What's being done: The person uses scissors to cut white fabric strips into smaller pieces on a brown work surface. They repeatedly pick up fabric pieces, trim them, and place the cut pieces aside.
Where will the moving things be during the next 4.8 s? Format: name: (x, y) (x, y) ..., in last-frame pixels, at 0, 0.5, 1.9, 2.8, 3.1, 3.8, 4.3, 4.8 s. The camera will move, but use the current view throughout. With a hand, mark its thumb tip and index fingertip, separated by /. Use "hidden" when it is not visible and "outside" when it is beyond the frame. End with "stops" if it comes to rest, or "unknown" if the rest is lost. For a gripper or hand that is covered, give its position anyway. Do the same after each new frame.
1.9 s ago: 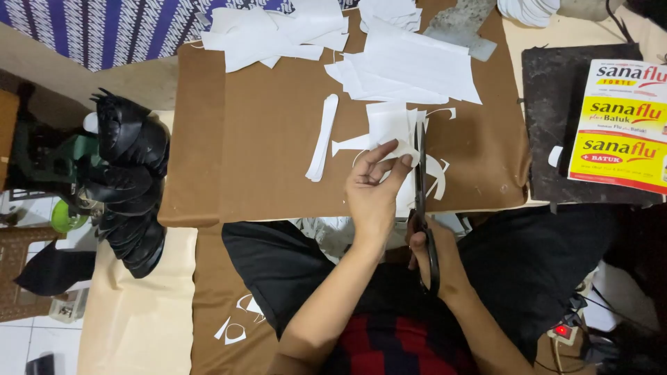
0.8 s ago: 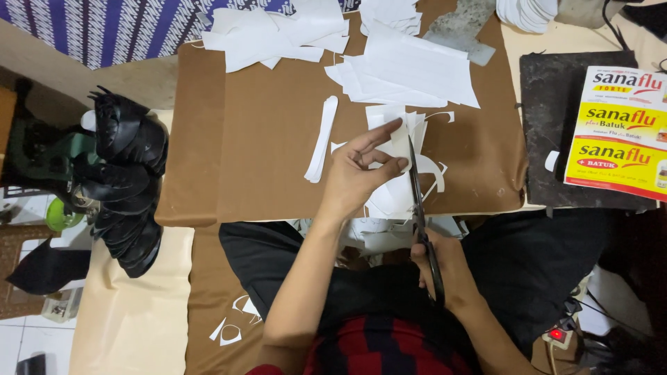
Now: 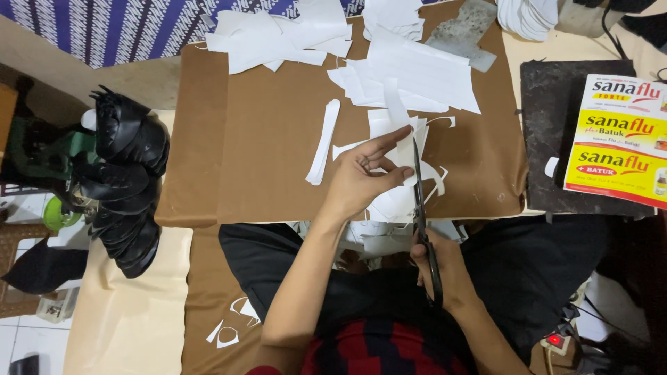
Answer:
narrow white fabric strip: (401, 130) (399, 125) (408, 141) (411, 158) (411, 158) (413, 167) (412, 168) (416, 175)
left hand: (411, 171)/(408, 130) (406, 161)/(403, 118) (411, 167)/(406, 121) (414, 167)/(409, 123) (414, 166)/(408, 121) (413, 173)/(406, 133) (418, 170)/(405, 114) (414, 179)/(406, 138)
right hand: (417, 246)/(414, 258) (414, 251)/(413, 263) (418, 244)/(415, 255) (420, 246)/(413, 253) (415, 243)/(413, 254) (417, 232)/(414, 250) (407, 237)/(412, 256) (416, 232)/(409, 240)

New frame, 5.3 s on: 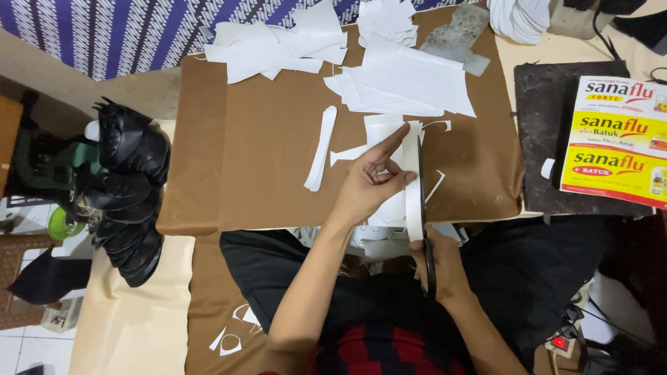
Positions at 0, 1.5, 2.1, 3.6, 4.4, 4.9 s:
large black scissors: (424, 219) (424, 207) (424, 204) (438, 188) (430, 180) (453, 175)
narrow white fabric strip: (413, 179) (407, 175) (399, 173) (333, 155) (326, 145) (324, 148)
left hand: (416, 178)/(405, 133) (416, 156)/(417, 160) (408, 152)/(410, 157) (343, 133)/(354, 125) (331, 130)/(321, 134) (389, 165)/(386, 132)
right hand: (409, 237)/(411, 253) (423, 231)/(411, 244) (422, 222)/(415, 242) (424, 197)/(436, 201) (415, 187)/(431, 203) (434, 177)/(438, 192)

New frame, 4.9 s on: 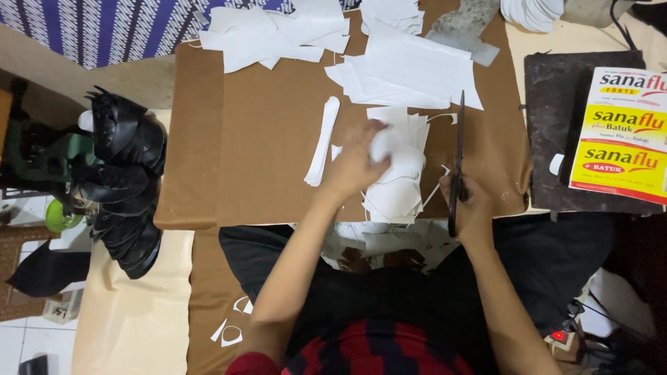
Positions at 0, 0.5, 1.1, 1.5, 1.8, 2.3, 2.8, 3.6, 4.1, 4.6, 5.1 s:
large black scissors: (457, 172) (455, 177) (476, 163) (463, 197) (432, 237) (427, 234) (427, 227) (448, 172) (419, 236) stops
wide white fabric strip: (396, 144) (402, 150) (403, 180) (386, 163) (377, 143) (389, 144) (391, 146) (399, 158) (376, 141) (384, 143) (387, 147)
left hand: (391, 162)/(389, 128) (409, 134)/(423, 140) (338, 114)/(357, 134) (418, 176)/(410, 147) (392, 152)/(385, 136) (393, 173)/(392, 141) (381, 174)/(367, 115) (405, 182)/(367, 131) (377, 170)/(369, 131) (386, 179)/(380, 137) (392, 180)/(387, 138)
right hand: (437, 174)/(441, 189) (441, 179)/(444, 200) (443, 164)/(456, 171) (394, 192)/(425, 195) (423, 254)/(410, 251) (415, 243)/(417, 255) (415, 245)/(418, 256) (409, 188)/(426, 186) (410, 256)/(402, 248) (412, 264)/(403, 251) (408, 258)/(411, 266)

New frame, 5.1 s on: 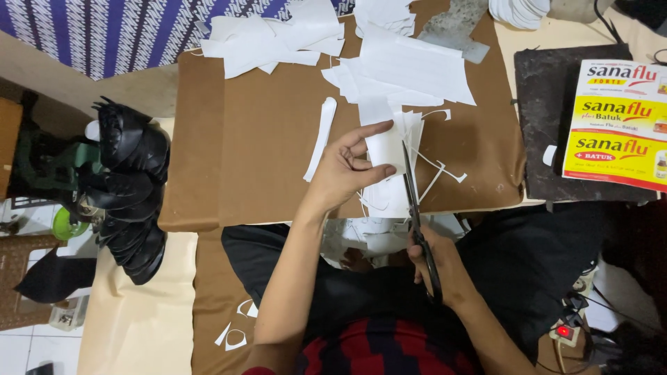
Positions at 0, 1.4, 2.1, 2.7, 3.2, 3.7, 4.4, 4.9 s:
wide white fabric strip: (381, 138) (386, 135) (389, 142) (388, 140) (388, 142) (388, 141) (386, 137) (392, 149)
left hand: (387, 169)/(381, 129) (396, 176)/(395, 132) (398, 177)/(397, 133) (399, 177)/(396, 133) (401, 178)/(394, 123) (401, 171)/(395, 126) (400, 172)/(396, 127) (406, 184)/(403, 137)
right hand: (405, 244)/(409, 255) (423, 262)/(408, 256) (413, 255)/(411, 258) (410, 248)/(415, 260) (409, 249)/(414, 261) (409, 248)/(413, 258) (406, 246)/(414, 261) (415, 245)/(416, 257)

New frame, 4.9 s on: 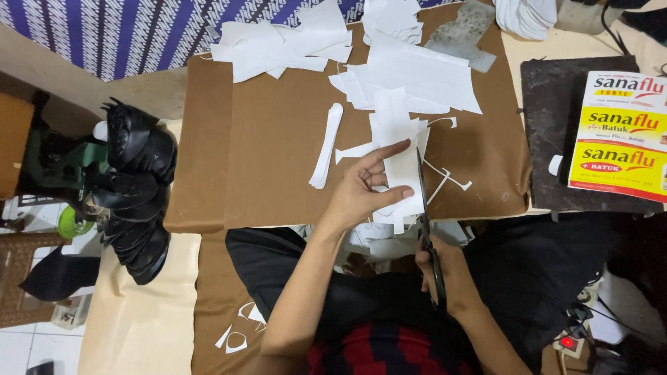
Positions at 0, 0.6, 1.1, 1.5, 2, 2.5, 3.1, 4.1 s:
wide white fabric strip: (398, 156) (395, 149) (403, 164) (402, 165) (404, 167) (404, 168) (404, 168) (407, 179)
left hand: (412, 191)/(409, 145) (405, 167)/(398, 121) (413, 182)/(406, 134) (412, 183)/(405, 136) (414, 184)/(407, 139) (415, 184)/(408, 140) (414, 184)/(407, 140) (415, 185)/(406, 135)
right hand: (420, 252)/(420, 264) (422, 260)/(415, 273) (426, 261)/(413, 259) (416, 253)/(416, 262) (429, 260)/(410, 225) (423, 252)/(415, 256) (412, 245)/(415, 257) (416, 247)/(407, 245)

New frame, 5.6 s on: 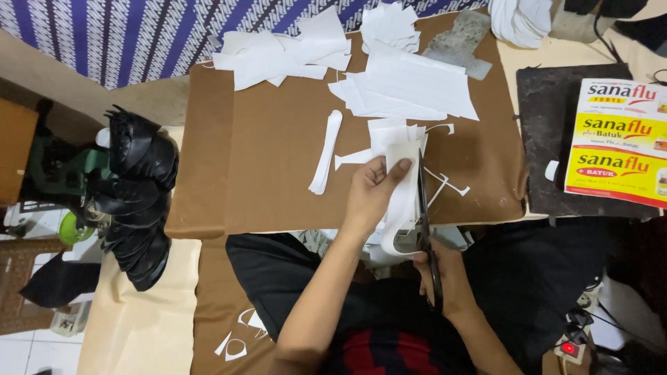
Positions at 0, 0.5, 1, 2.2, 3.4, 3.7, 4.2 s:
wide white fabric strip: (401, 196) (408, 214) (392, 200) (397, 160) (391, 158) (387, 156) (391, 152)
left hand: (407, 160)/(380, 184) (418, 183)/(378, 198) (406, 171)/(398, 188) (411, 178)/(405, 161) (401, 171)/(392, 158) (407, 173)/(391, 159) (403, 177)/(385, 158)
right hand: (412, 251)/(413, 264) (431, 246)/(404, 216) (434, 255)/(415, 256) (437, 236)/(416, 265) (420, 240)/(410, 272) (418, 243)/(409, 269) (420, 241)/(409, 265)

